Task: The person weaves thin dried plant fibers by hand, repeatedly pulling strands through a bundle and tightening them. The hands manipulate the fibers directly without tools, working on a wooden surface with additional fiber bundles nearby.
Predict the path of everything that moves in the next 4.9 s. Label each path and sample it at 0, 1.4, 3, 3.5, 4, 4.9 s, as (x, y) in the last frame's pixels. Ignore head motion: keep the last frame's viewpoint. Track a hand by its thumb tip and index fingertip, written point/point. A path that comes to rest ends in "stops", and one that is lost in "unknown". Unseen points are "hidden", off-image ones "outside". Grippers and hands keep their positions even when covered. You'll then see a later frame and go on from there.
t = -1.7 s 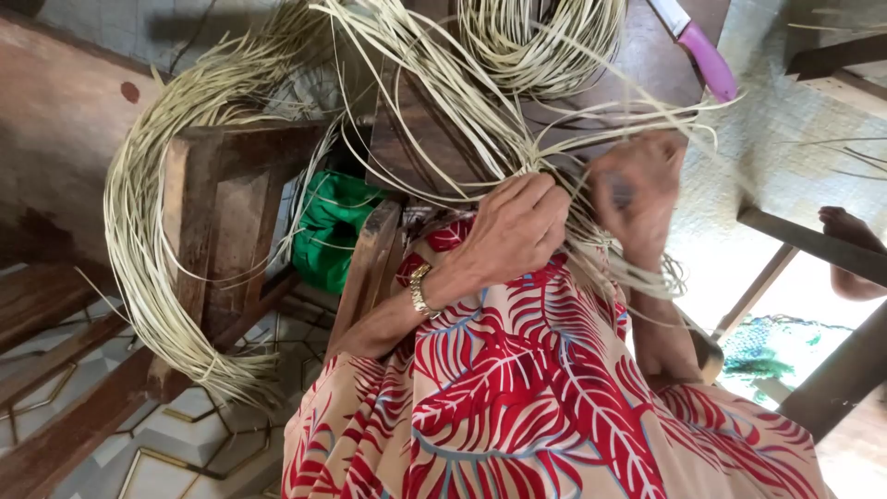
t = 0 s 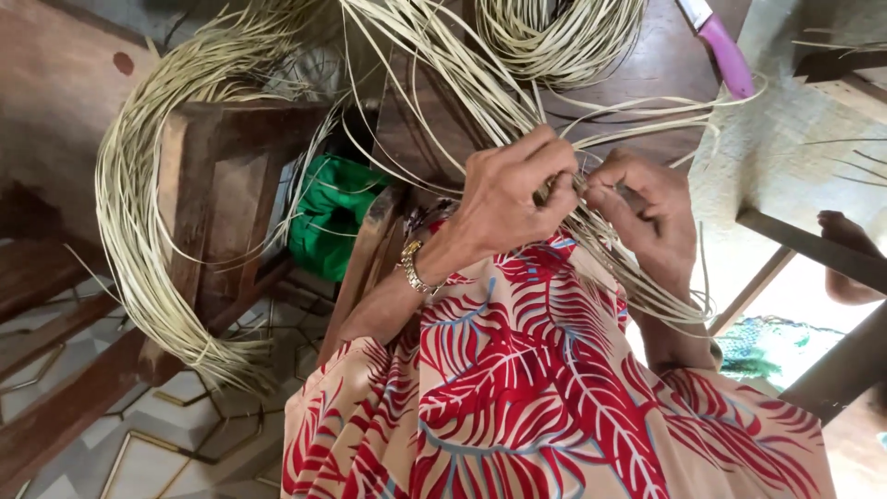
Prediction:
partly woven bundle of dried fibers: (575, 183) (549, 176) (555, 184) (548, 181) (551, 167) (541, 168)
left hand: (562, 176)/(571, 181) (556, 144)/(572, 178) outside (472, 95)/(466, 86) (554, 176)/(539, 177) (534, 176)/(530, 180)
right hand: (587, 193)/(584, 198) (576, 211)/(568, 173) (576, 206)/(575, 204) (576, 190)/(574, 188) (566, 179)/(566, 177) (547, 181)/(545, 168)

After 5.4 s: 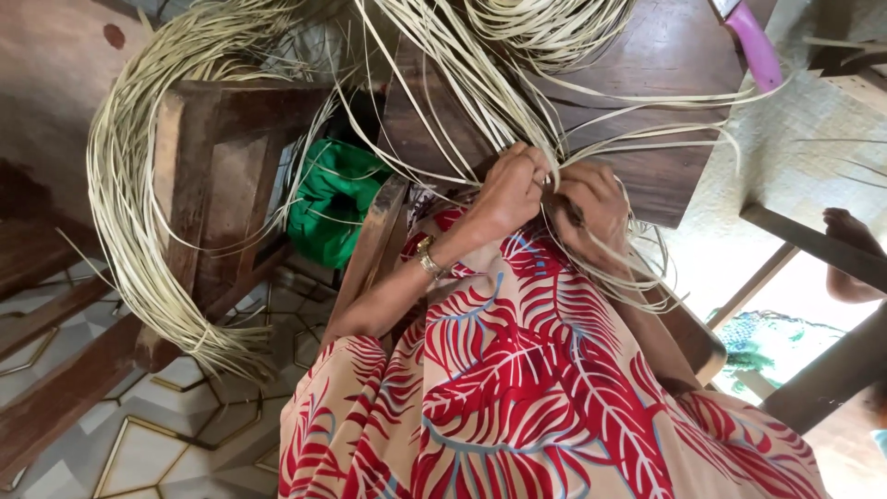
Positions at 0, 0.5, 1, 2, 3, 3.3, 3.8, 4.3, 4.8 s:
partly woven bundle of dried fibers: (553, 169) (560, 168) (569, 166) (578, 168) (575, 164) (581, 166) (591, 121) (576, 115) (589, 99)
left hand: (539, 188)/(538, 188) (558, 181)/(553, 181) (559, 169)/(556, 171) (569, 178)/(559, 179) (567, 173)/(569, 169) (585, 186)/(563, 182) (580, 132)/(584, 130) (440, 92)/(359, 57) (585, 113)/(571, 126)
right hand: (553, 194)/(552, 190) (582, 171)/(574, 169) (584, 163)/(591, 159) (661, 180)/(618, 179) (588, 203)/(590, 194) (691, 230)/(697, 185) (585, 174)/(596, 136) (588, 164)/(575, 135) (605, 146)/(591, 118)

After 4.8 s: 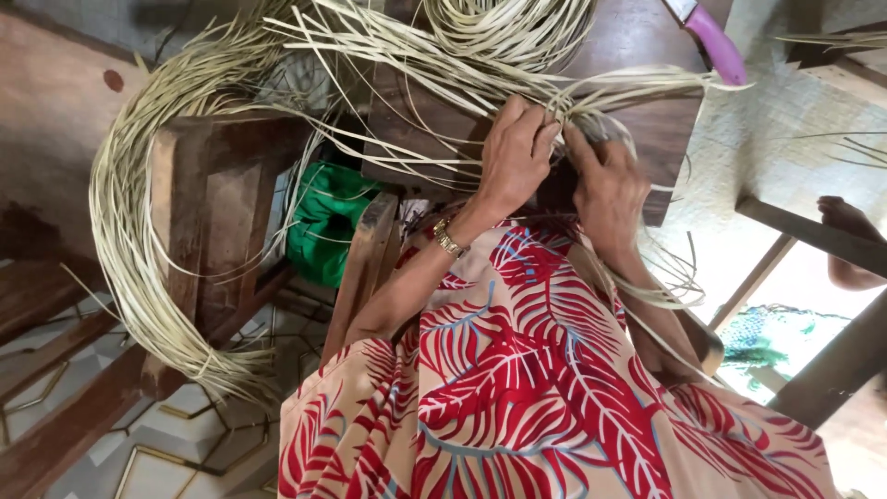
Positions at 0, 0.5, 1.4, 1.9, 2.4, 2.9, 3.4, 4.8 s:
partly woven bundle of dried fibers: (559, 108) (543, 126) (544, 127) (548, 150) (551, 160) (556, 165) (559, 171) (549, 174)
left hand: (555, 121)/(544, 134) (535, 134)/(530, 140) (535, 155)/(529, 148) (537, 163)/(538, 161) (539, 162)/(538, 160) (546, 169)/(545, 167) (551, 181)/(548, 181) (546, 202)/(537, 201)
right hand: (577, 151)/(562, 126) (551, 168)/(550, 139) (542, 159)/(540, 131) (548, 169)/(550, 167) (566, 193)/(566, 196) (563, 185)/(557, 195) (560, 193)/(556, 198) (558, 171)/(555, 170)

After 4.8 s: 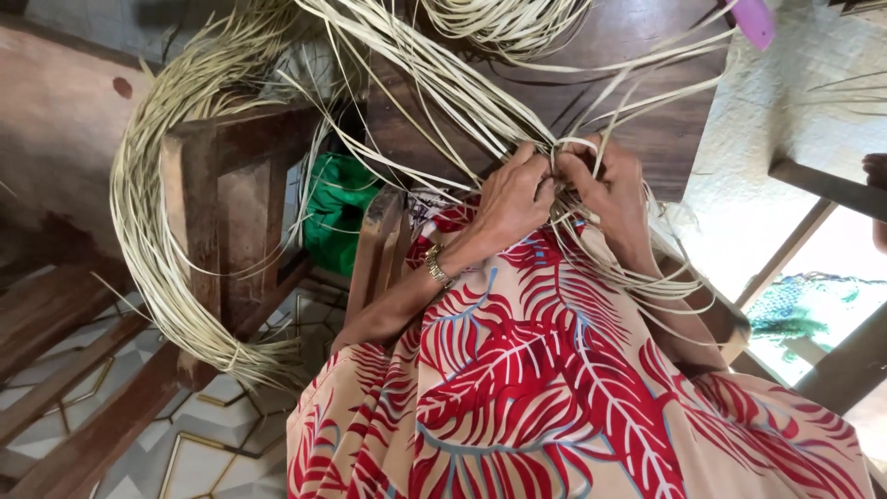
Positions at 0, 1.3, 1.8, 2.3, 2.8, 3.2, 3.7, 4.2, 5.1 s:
partly woven bundle of dried fibers: (552, 158) (559, 171) (559, 164) (561, 168) (575, 176) (566, 173) (559, 175) (548, 172) (545, 172)
left hand: (550, 186)/(541, 186) (541, 179)/(530, 187) (555, 176)/(546, 180) (552, 182)/(548, 182) (584, 225)/(586, 218) (530, 145)/(541, 122) (558, 184)/(542, 184) (541, 177)/(529, 183) (533, 186)/(534, 185)
right hand: (560, 155)/(557, 154) outside (562, 185)/(562, 165) (552, 217)/(572, 204) (644, 195)/(612, 184) (730, 140)/(644, 120) (609, 162)/(590, 159) (581, 170)/(576, 158) (550, 170)/(548, 164)

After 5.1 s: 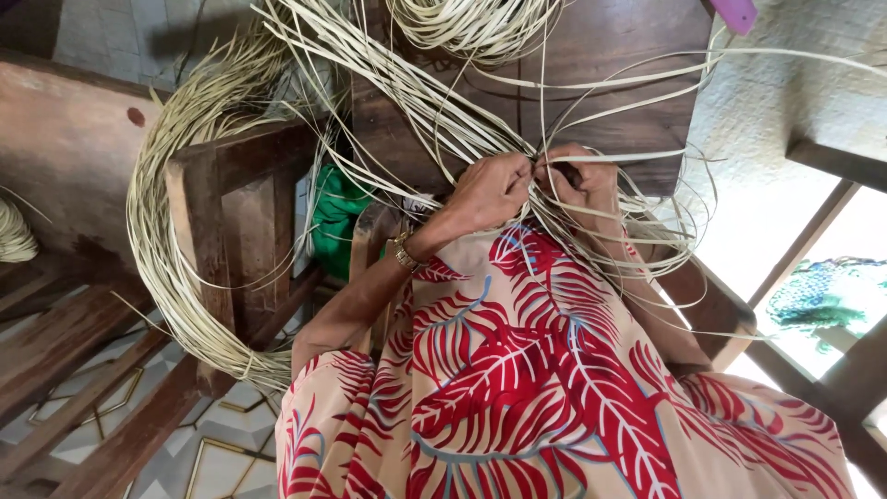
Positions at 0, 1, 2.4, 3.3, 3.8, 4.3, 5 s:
partly woven bundle of dried fibers: (532, 172) (534, 181) (539, 179) (548, 182) (558, 177) (543, 167) (533, 184)
left hand: (522, 186)/(523, 185) (533, 186)/(531, 190) (535, 181)/(538, 186) (546, 191)/(537, 189) (558, 195)/(535, 182) (540, 165)/(539, 159) (530, 196)/(520, 202)
right hand: (537, 169)/(534, 164) (543, 199)/(541, 189) (539, 192)/(549, 190) (553, 201)/(561, 188) (630, 184)/(625, 184) (714, 192)/(734, 236) (544, 192)/(540, 184)

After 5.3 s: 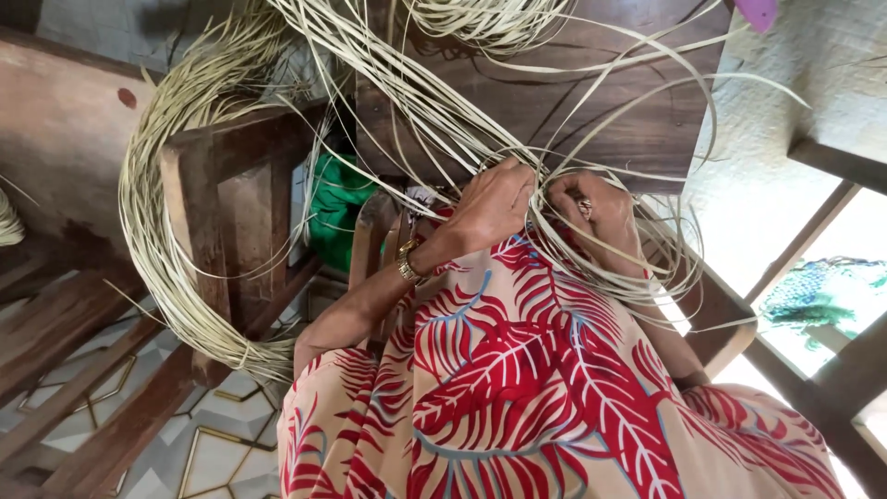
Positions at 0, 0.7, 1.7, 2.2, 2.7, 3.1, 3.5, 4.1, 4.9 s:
partly woven bundle of dried fibers: (538, 180) (540, 192) (552, 183) (546, 185) (562, 126) (563, 118) (546, 150) (576, 113) (583, 117)
left hand: (530, 193)/(522, 198) (521, 200)/(529, 201) (542, 208)/(533, 206) (539, 200)/(534, 204) (550, 142)/(550, 146) (552, 130)/(549, 131) (485, 40)/(490, 52) (502, 203)/(496, 196) (547, 252)/(532, 233)
right hand: (554, 194)/(552, 188) (550, 190)/(552, 184) (561, 180)/(570, 179) (557, 214)/(552, 215) (661, 259)/(703, 197) (553, 188)/(564, 138) (583, 204)/(557, 160) (590, 171)/(578, 135) (597, 177)/(589, 138)

